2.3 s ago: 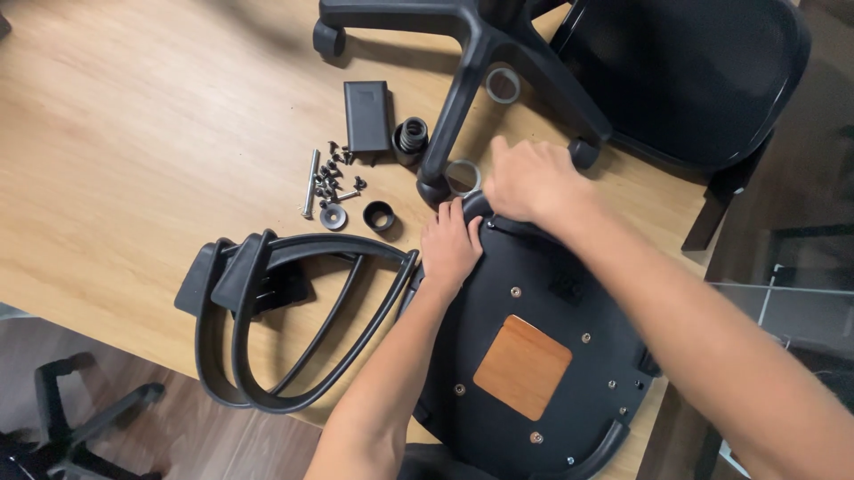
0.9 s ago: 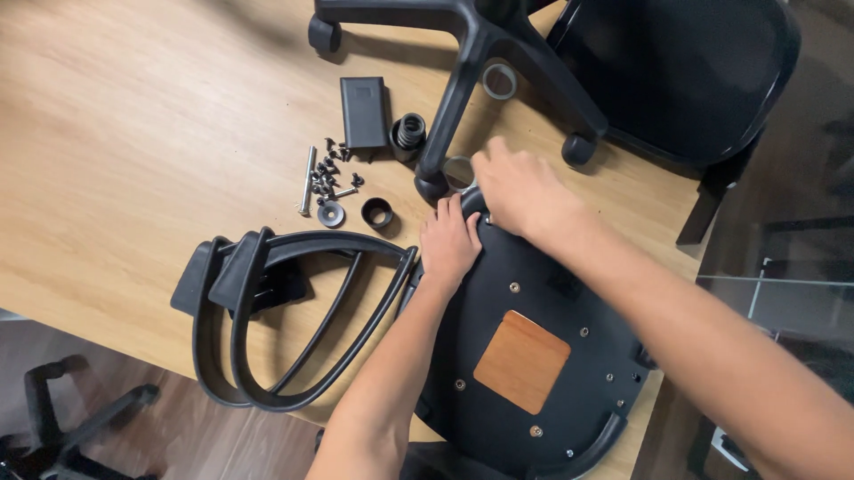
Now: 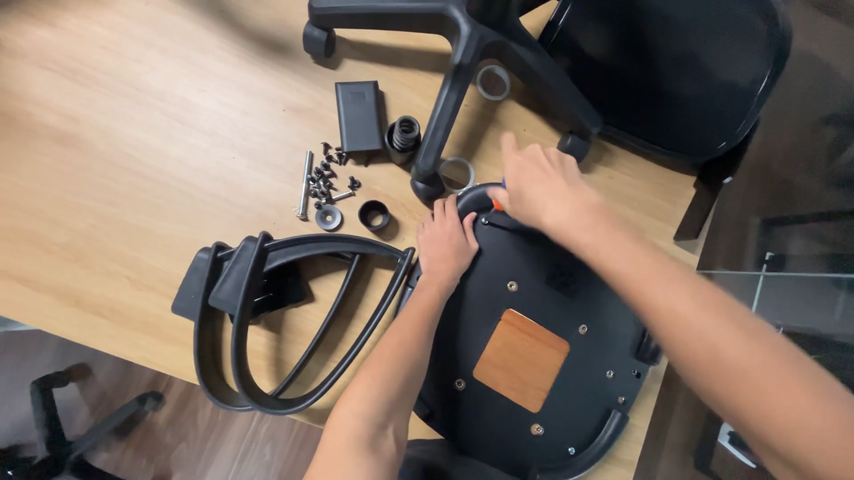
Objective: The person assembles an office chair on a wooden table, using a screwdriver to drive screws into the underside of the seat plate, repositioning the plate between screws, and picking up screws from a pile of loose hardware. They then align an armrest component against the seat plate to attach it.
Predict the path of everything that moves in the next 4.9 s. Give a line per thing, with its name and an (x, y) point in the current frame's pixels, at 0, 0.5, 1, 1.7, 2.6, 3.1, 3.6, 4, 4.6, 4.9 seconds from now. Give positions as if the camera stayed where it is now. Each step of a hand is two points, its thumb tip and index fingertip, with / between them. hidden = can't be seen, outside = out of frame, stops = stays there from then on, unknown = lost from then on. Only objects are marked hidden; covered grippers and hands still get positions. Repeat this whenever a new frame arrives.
right hand: (500, 185)/(519, 164) (489, 186)/(519, 172) (481, 174)/(505, 166) (495, 182)/(530, 186) (517, 200)/(520, 176) (496, 201)/(518, 187) (499, 180)/(519, 188) (515, 200)/(515, 183) (494, 202)/(497, 187) (482, 204)/(509, 186)

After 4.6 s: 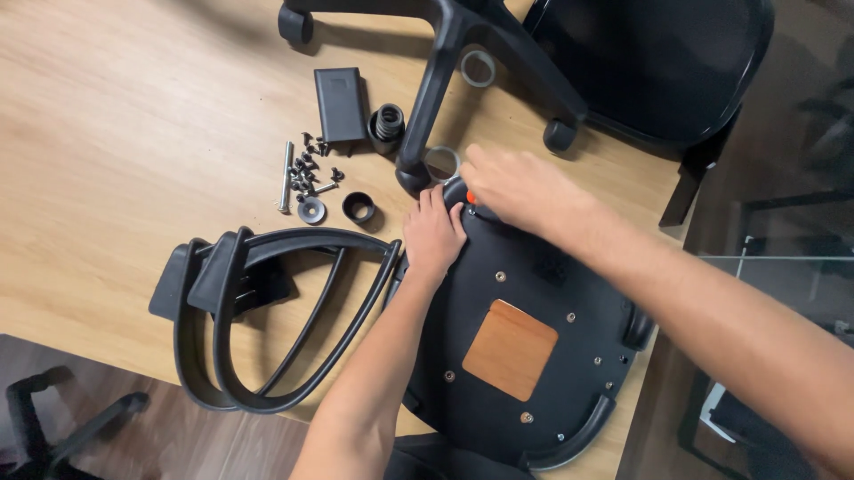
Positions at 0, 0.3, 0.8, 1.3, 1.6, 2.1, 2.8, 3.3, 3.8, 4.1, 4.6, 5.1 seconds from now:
orange and blue screwdriver: (474, 196) (481, 198) hidden hidden hidden hidden (489, 189) (484, 204) (386, 195) (366, 195) stops
left hand: (459, 206)/(440, 186) (459, 206)/(439, 186) (459, 205)/(439, 185) (457, 205)/(437, 185) (457, 204)/(437, 184) (457, 205)/(437, 183) (452, 227)/(455, 198) (449, 247)/(457, 211) (281, 174)/(286, 163) (276, 183)/(283, 169) (293, 171)/(293, 160) (298, 174)/(301, 170)
right hand: (480, 192)/(482, 177) (468, 194)/(495, 175) (481, 189)/(488, 181) (483, 186)/(493, 185) (478, 185)/(484, 181) (489, 196)/(499, 194) (496, 201)/(521, 188) (483, 212)/(511, 203) (389, 202)/(415, 204) (367, 199)/(392, 202) stops

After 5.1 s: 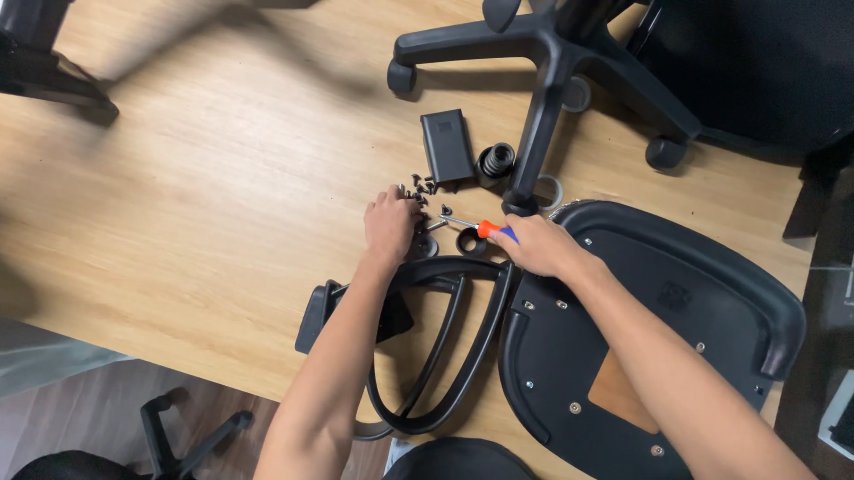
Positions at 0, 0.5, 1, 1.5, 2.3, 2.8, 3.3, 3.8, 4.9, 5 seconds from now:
orange and blue screwdriver: (488, 229) (549, 235) (695, 300) (841, 401) outside outside outside (849, 338) stops
black chair seat plate with wooden patch: (645, 347) (645, 347) (645, 347) (645, 347) (645, 347) (645, 347) (656, 370) (639, 351) (633, 343) (630, 343)
small silver screw: hidden (483, 204) (597, 250) (724, 330) (765, 333) (762, 340) (833, 371) (819, 347) stops
left hand: (415, 215)/(417, 211) (474, 204)/(478, 201) (587, 249)/(591, 243) (714, 323)/(719, 319) (761, 331)/(766, 331) (759, 337)/(760, 337) (760, 338)/(805, 297) (752, 361)/(758, 314) (739, 358)/(754, 318) (734, 356)/(750, 320)
right hand: (491, 236)/(510, 237) (555, 247)/(564, 248) (711, 322)/(710, 300) outside/(851, 414) outside outside outside outside outside outside

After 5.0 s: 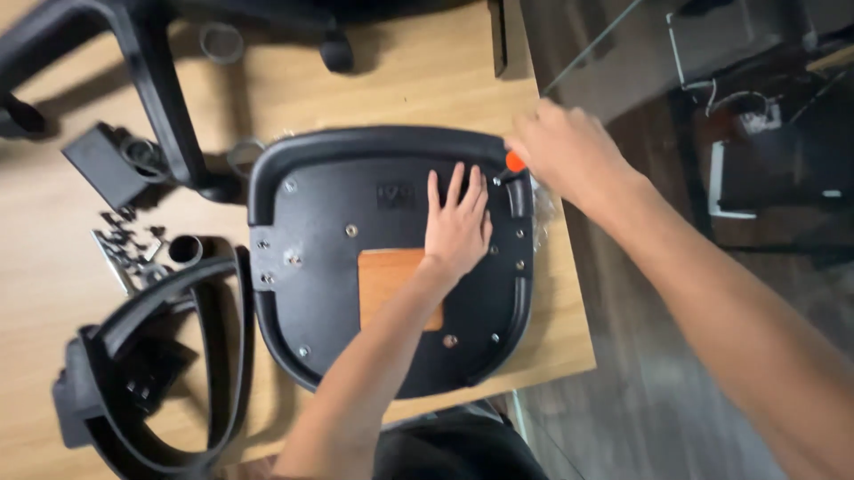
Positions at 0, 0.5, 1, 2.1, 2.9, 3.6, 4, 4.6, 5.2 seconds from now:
right hand: (520, 143)/(530, 136) (526, 155)/(522, 126) (533, 128)/(535, 134) (536, 156)/(528, 131) (528, 151)/(524, 135) (513, 137)/(538, 126) (539, 158)/(538, 129) (548, 165)/(551, 127) (542, 159)/(550, 125)

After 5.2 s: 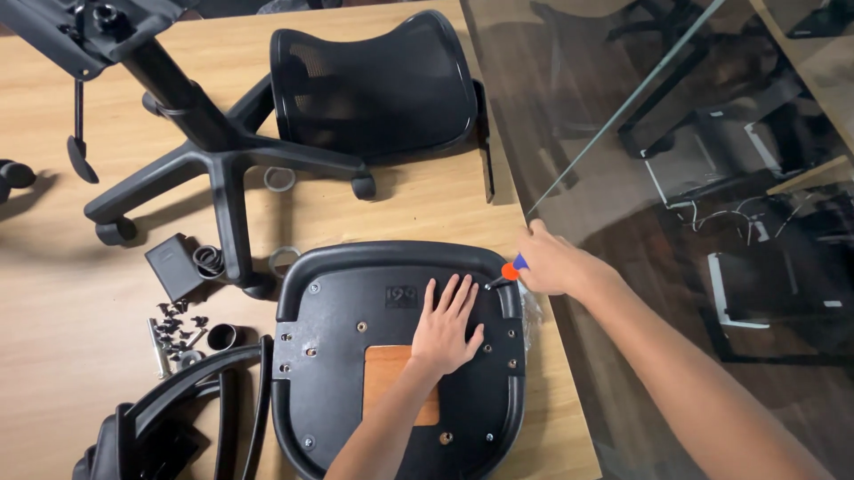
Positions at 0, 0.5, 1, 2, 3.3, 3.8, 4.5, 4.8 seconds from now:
right hand: (519, 266)/(525, 240) (518, 258)/(536, 242) (494, 247)/(520, 249) (504, 267)/(511, 252) (512, 274)/(513, 258) (508, 274)/(510, 268) (505, 271)/(507, 266) (505, 275)/(515, 272)

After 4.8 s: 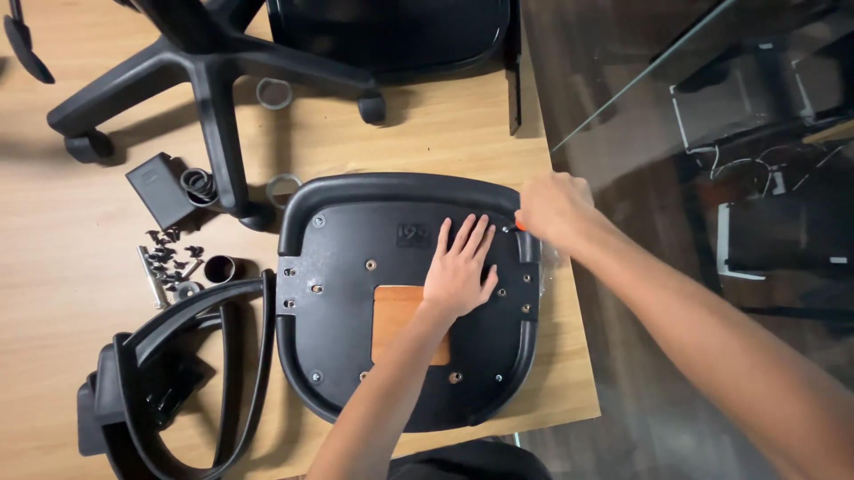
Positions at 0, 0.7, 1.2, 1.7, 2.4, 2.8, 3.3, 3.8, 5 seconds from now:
orange and blue screwdriver: (520, 221) (526, 215) (526, 215) (526, 223) (526, 218) (527, 215) (436, 227) (256, 328) (323, 285)
small silver screw: (506, 229) (505, 229) (505, 226) (507, 227) (508, 224) (507, 230) (496, 238) (484, 247) (484, 247)
left hand: (493, 270)/(488, 227) (494, 269)/(487, 226) (495, 268)/(487, 226) (494, 268)/(488, 225) (493, 266)/(487, 224) (493, 269)/(488, 226) (414, 250)/(413, 221) (213, 346)/(228, 336) (184, 395)/(187, 362)
right hand: (524, 216)/(536, 213) (523, 211)/(549, 199) (531, 229)/(548, 210) (542, 219)/(547, 216) (521, 221)/(540, 211) (522, 209)/(543, 201) (440, 238)/(456, 221) (275, 336)/(267, 311) (337, 299)/(337, 274)

